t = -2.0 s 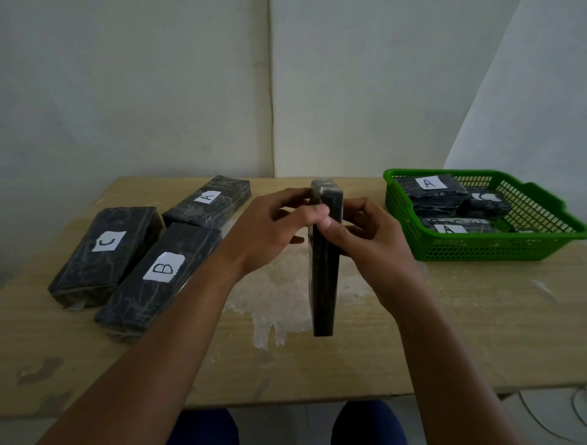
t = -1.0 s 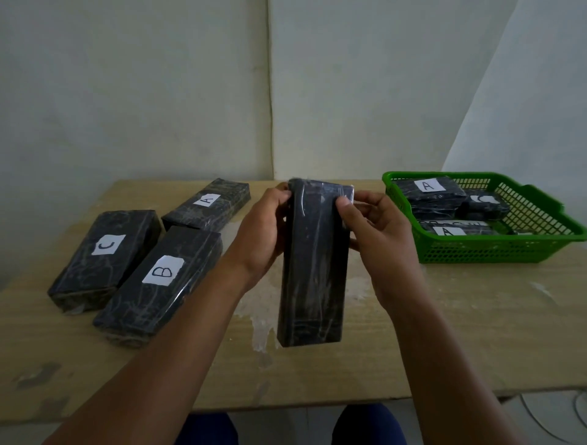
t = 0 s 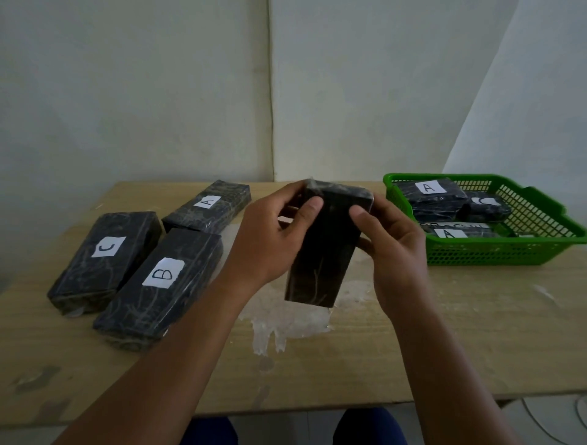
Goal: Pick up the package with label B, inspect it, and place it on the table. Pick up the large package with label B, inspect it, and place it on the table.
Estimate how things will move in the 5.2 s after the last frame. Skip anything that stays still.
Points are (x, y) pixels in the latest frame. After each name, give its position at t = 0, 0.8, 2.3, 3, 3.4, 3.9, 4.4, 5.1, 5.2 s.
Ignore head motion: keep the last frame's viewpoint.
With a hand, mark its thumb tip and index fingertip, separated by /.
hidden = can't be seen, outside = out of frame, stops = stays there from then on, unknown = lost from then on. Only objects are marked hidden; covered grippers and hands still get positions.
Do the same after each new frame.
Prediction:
thin black package labeled B: (325, 243) (336, 224) (327, 231) (329, 250) (359, 241) (369, 235) (375, 229) (365, 238) (365, 238)
left hand: (315, 195)/(318, 185) (316, 242)/(310, 225) (296, 234)/(309, 220) (315, 277)/(309, 244) (337, 260)/(332, 235) (339, 250)/(334, 232) (345, 243)/(341, 226) (325, 270)/(309, 251) (323, 284)/(307, 262)
right hand: (354, 212)/(351, 198) (333, 235)/(333, 226) (360, 218)/(355, 216) (375, 242)/(369, 256) (366, 277)/(372, 267) stops

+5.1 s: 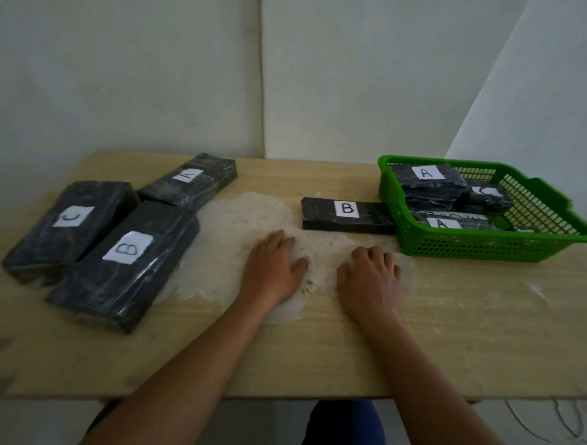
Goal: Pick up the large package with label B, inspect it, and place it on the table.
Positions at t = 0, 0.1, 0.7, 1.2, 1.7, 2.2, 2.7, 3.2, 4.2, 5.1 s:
large black package labeled B: (127, 261) (127, 261) (127, 261) (177, 281) (206, 272) (240, 262) (252, 247) (244, 259) (256, 221) (248, 206)
left hand: (306, 254)/(291, 233) (300, 269)/(287, 244) (188, 242)/(187, 226) (191, 266)/(168, 231) (200, 226)/(188, 226) (194, 209)/(212, 178) (213, 229)/(210, 176) (231, 232)/(218, 187) (231, 246)/(244, 223) (220, 219)/(243, 208)
right hand: (346, 264)/(356, 256) (345, 265)/(355, 257) (228, 284)/(252, 263) (208, 235)/(202, 261) (229, 222)/(243, 225) (230, 238)/(263, 197) (256, 253)/(276, 198) (289, 246)/(284, 204) (262, 249)/(265, 244) (268, 212)/(271, 203)

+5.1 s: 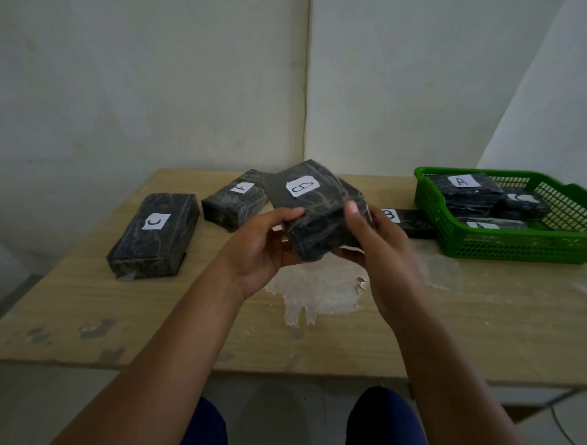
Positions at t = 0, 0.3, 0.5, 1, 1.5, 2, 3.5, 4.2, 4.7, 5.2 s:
large black package labeled B: (316, 207) (334, 226) (332, 237) (328, 206) (328, 213) (332, 239) (335, 257) (327, 222) (330, 221) (327, 206)
left hand: (303, 215)/(313, 209) (308, 222)/(313, 182) (334, 213)/(326, 190) (324, 224)/(328, 181) (319, 188)/(317, 163) (327, 194)/(339, 207) (335, 208)/(311, 165) (331, 254)/(327, 222) (329, 221)/(334, 236) (316, 169)/(335, 191)
right hand: (350, 206)/(340, 203) (346, 213)/(359, 182) (335, 224)/(347, 188) (344, 239)/(351, 196) (337, 223)/(343, 186) (344, 199)/(333, 213) (341, 228)/(356, 180) (334, 243)/(323, 247) (335, 215)/(324, 241) (337, 207)/(344, 163)

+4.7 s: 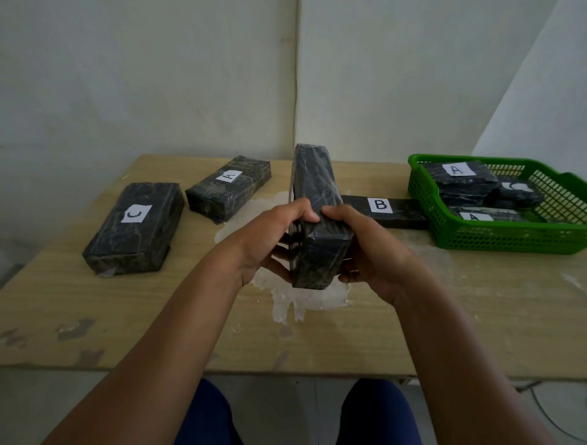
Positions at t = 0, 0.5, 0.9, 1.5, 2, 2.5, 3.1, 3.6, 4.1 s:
large black package labeled B: (318, 217) (314, 201) (327, 185) (319, 193) (326, 189) (332, 206) (326, 210) (319, 208) (321, 185)
left hand: (316, 217)/(323, 231) (303, 161)/(323, 184) (329, 203)/(307, 142) (323, 168)/(310, 147) (318, 168)/(332, 185) (329, 159)/(333, 178) (319, 198)/(308, 153) (328, 167)/(315, 156) (326, 184)/(330, 180)
right hand: (323, 210)/(312, 237) (324, 204)/(333, 154) (329, 212)/(347, 156) (322, 206)/(354, 152) (341, 164)/(327, 171) (329, 198)/(360, 147) (326, 212)/(350, 147) (318, 215)/(340, 171) (325, 196)/(317, 191)

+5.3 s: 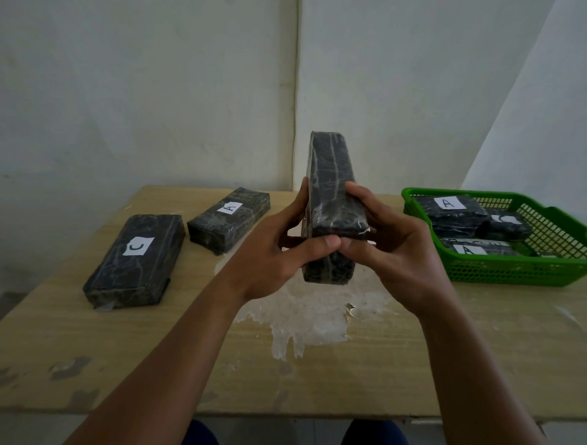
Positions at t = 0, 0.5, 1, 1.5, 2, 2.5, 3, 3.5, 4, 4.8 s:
large black package labeled B: (332, 207) (323, 212) (328, 225) (344, 237) (339, 230) (336, 245) (344, 247) (327, 231) (313, 250) (315, 224)
left hand: (336, 237)/(323, 179) (318, 194)/(323, 196) (322, 202)/(324, 231) (338, 214)/(347, 215) (326, 207)/(339, 216) (298, 175)/(321, 188) (297, 183)/(318, 181) (329, 193)/(315, 162) (287, 161)/(295, 182) (299, 230)/(312, 232)
right hand: (343, 246)/(347, 187) (329, 234)/(349, 178) (343, 202)/(330, 213) (339, 224)/(353, 196) (333, 224)/(359, 187) (365, 194)/(370, 188) (343, 201)/(366, 183) (380, 206)/(361, 191) (323, 259)/(327, 232) (334, 242)/(326, 243)

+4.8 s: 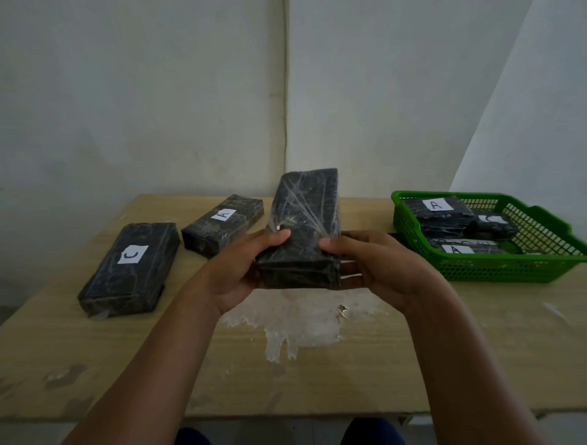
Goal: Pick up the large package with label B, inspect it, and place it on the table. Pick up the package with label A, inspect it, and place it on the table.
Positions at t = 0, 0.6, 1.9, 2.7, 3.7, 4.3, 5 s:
large black package labeled B: (304, 228) (310, 230) (323, 231) (342, 204) (356, 215) stops
left hand: (288, 233)/(301, 236) (297, 237)/(301, 235) (312, 277)/(300, 213) (331, 234)/(327, 194) (355, 220)/(337, 199) (324, 225)/(313, 209) (312, 237)/(305, 223)
right hand: (321, 244)/(315, 245) (334, 244)/(322, 243) (363, 228)/(348, 240) (360, 286)/(363, 277) stops

